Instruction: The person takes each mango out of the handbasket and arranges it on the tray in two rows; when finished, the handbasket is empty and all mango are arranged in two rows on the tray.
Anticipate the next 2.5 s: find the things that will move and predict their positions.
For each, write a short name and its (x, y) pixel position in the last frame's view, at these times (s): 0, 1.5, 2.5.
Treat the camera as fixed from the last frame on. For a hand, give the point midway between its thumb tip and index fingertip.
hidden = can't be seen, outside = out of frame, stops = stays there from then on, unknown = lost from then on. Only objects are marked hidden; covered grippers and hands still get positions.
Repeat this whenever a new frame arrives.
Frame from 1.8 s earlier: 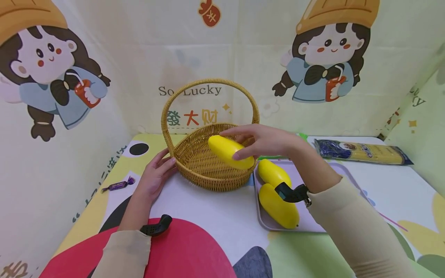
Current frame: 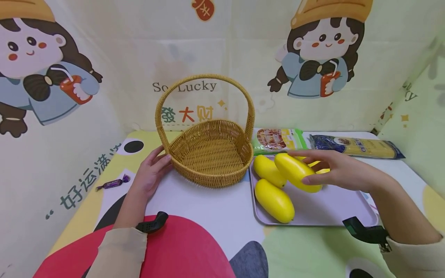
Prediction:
yellow mango: (298, 172) (331, 201) (329, 202)
right hand: (298, 168) (328, 199) (327, 199)

